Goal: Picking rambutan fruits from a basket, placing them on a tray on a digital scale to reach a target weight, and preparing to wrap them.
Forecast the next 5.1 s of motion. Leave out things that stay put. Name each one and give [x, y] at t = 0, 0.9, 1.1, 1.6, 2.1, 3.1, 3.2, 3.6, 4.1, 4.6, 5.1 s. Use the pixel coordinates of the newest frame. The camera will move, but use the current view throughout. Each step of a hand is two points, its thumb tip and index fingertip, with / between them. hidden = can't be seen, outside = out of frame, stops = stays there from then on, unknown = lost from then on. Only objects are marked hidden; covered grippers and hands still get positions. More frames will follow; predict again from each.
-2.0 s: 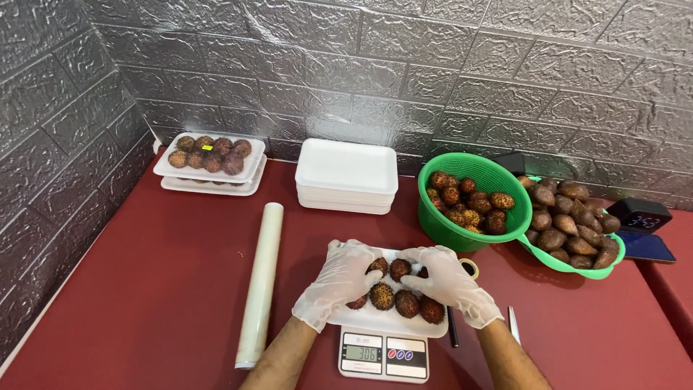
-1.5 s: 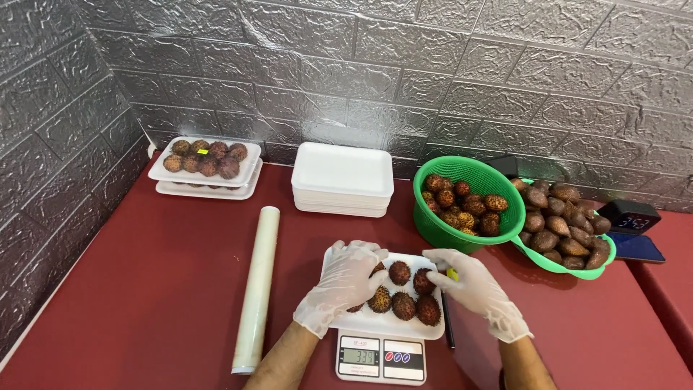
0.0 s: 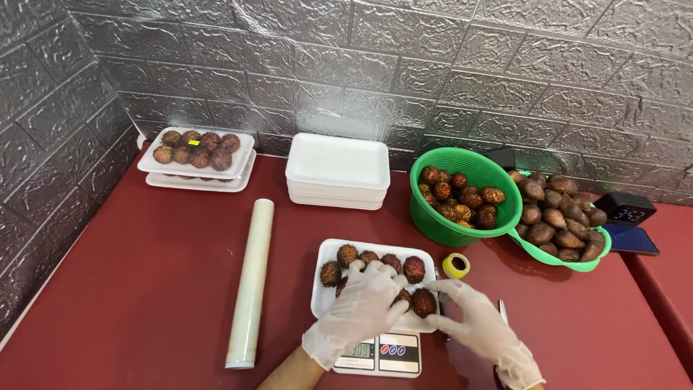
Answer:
left hand: [407, 302]/[399, 291] [398, 310]/[401, 283] [388, 310]/[395, 280] [382, 302]/[369, 277] [373, 301]/[373, 279] [346, 300]/[353, 278] [345, 301]/[354, 279] [333, 277]/[333, 256] [329, 278]/[332, 260] [329, 278]/[334, 258] [337, 267]/[336, 251]
right hand: [429, 318]/[423, 287] [421, 314]/[420, 281] [425, 313]/[426, 280] [400, 311]/[396, 278] [396, 306]/[397, 280] [368, 305]/[373, 279] [368, 306]/[370, 279] [361, 257]/[353, 239] [349, 263]/[340, 248] [374, 251]/[364, 234] [406, 271]/[399, 249]

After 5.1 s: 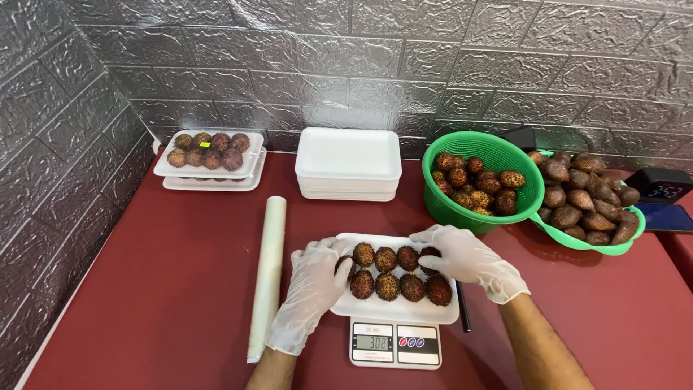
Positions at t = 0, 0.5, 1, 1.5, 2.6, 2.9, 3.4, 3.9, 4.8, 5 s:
left hand: [350, 261]/[348, 245] [403, 295]/[404, 259] [412, 295]/[412, 263] [412, 290]/[411, 265] [402, 279]/[406, 255] [339, 280]/[342, 256] stops
right hand: [420, 263]/[412, 241] [412, 267]/[406, 247] [429, 262]/[419, 245] [449, 285]/[444, 267] [459, 291]/[455, 264] [452, 278]/[445, 255] [436, 272]/[427, 250] [408, 257]/[406, 241] [364, 262]/[353, 242] [371, 256]/[358, 237]

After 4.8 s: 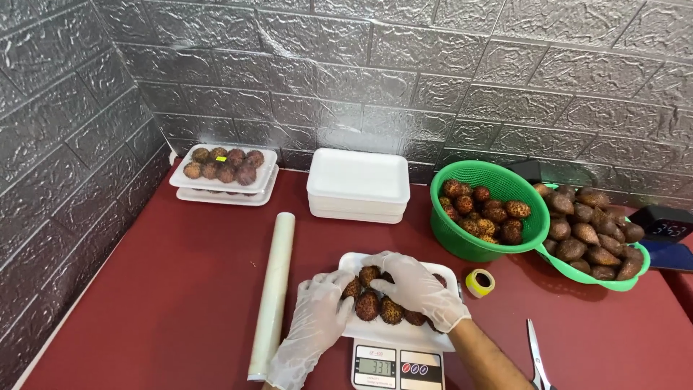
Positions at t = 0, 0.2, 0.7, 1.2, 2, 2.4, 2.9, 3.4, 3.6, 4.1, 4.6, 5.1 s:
roll of cling film: [272, 296] [272, 296] [272, 296] [272, 296] [272, 296] [272, 296] [272, 296] [274, 294] [274, 293] [288, 287] [385, 267] [418, 236]
left hand: [348, 300]/[352, 277] [347, 300]/[352, 275] [374, 301]/[378, 277] [394, 309]/[393, 280] [407, 310]/[406, 282] [424, 321]/[425, 293] [419, 304]/[416, 279] [293, 267]/[278, 245] [290, 277]/[267, 251] [295, 269]/[276, 241] [386, 246]/[382, 214] [419, 212]/[411, 186]
right hand: [374, 282]/[363, 261] [382, 276]/[369, 256] [404, 287]/[392, 270] [418, 283]/[410, 270] [438, 279]/[426, 267] [442, 285]/[428, 270] [448, 278]/[436, 263] [432, 276]/[424, 263] [429, 275]/[419, 263] [418, 281]/[407, 269] [422, 304]/[415, 279] [440, 309]/[441, 249]

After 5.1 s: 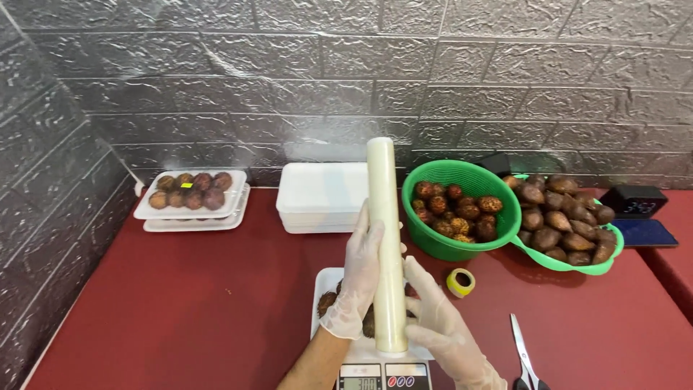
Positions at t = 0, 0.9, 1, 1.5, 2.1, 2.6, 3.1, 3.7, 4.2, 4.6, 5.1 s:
roll of cling film: [387, 245] [380, 247] [382, 247] [384, 248] [391, 251] [389, 251] [394, 253] [400, 255] [395, 253] [401, 256] [402, 258]
left hand: [380, 222]/[372, 196] [375, 225]/[364, 200] [378, 227]/[364, 202] [378, 225]/[372, 200] [386, 230]/[378, 206] [384, 230]/[375, 206] [390, 233]/[380, 209] [396, 237]/[383, 210] [390, 233]/[382, 206] [397, 239]/[385, 211] [397, 239]/[385, 211]
right hand: [403, 323]/[406, 257] [388, 345]/[407, 253] [384, 344]/[409, 255] [390, 328]/[407, 252] [386, 338]/[412, 252] [395, 331]/[413, 252] [394, 329]/[416, 253] [392, 324]/[422, 254] [397, 332]/[421, 248] [388, 334]/[424, 250] [401, 320]/[427, 249]

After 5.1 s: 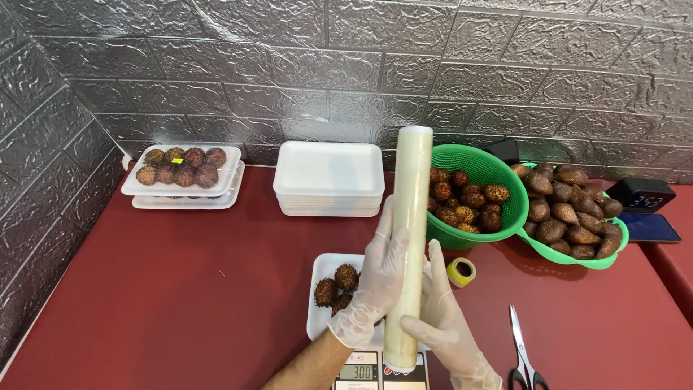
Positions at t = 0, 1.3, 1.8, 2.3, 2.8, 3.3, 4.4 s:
roll of cling film: [408, 249] [418, 257] [426, 262] [433, 268] [438, 271] [434, 270] [440, 275]
left hand: [403, 228]/[390, 197] [409, 232]/[401, 201] [419, 244]/[413, 206] [421, 251]/[423, 210] [431, 255]/[438, 212] [424, 251]/[425, 212] [430, 258]/[430, 217]
right hand: [404, 316]/[433, 239] [425, 301]/[442, 239] [423, 315]/[449, 234] [442, 313]/[453, 230] [428, 313]/[456, 231] [437, 307]/[453, 229] [450, 301]/[454, 228]

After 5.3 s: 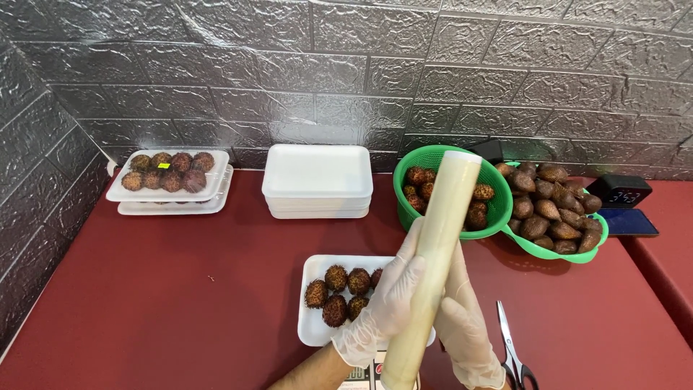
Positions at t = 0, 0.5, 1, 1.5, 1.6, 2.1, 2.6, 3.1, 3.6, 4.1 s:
roll of cling film: [431, 273] [436, 279] [435, 287] [416, 297] [412, 299] [399, 308] [391, 313] [396, 316] [393, 316] [399, 322]
left hand: [420, 257]/[421, 218] [427, 264]/[428, 223] [426, 268]/[428, 228] [407, 278]/[409, 237] [404, 280]/[410, 238] [386, 290]/[389, 252] [379, 295]/[385, 256] [383, 299]/[385, 262] [380, 297]/[381, 258] [389, 304]/[391, 266]
right hand: [446, 295]/[444, 227] [433, 297]/[438, 235] [450, 294]/[436, 237] [418, 310]/[412, 248] [414, 310]/[408, 251] [407, 310]/[392, 257] [391, 317]/[388, 258] [387, 310]/[390, 264] [397, 312]/[392, 256] [394, 310]/[398, 267]

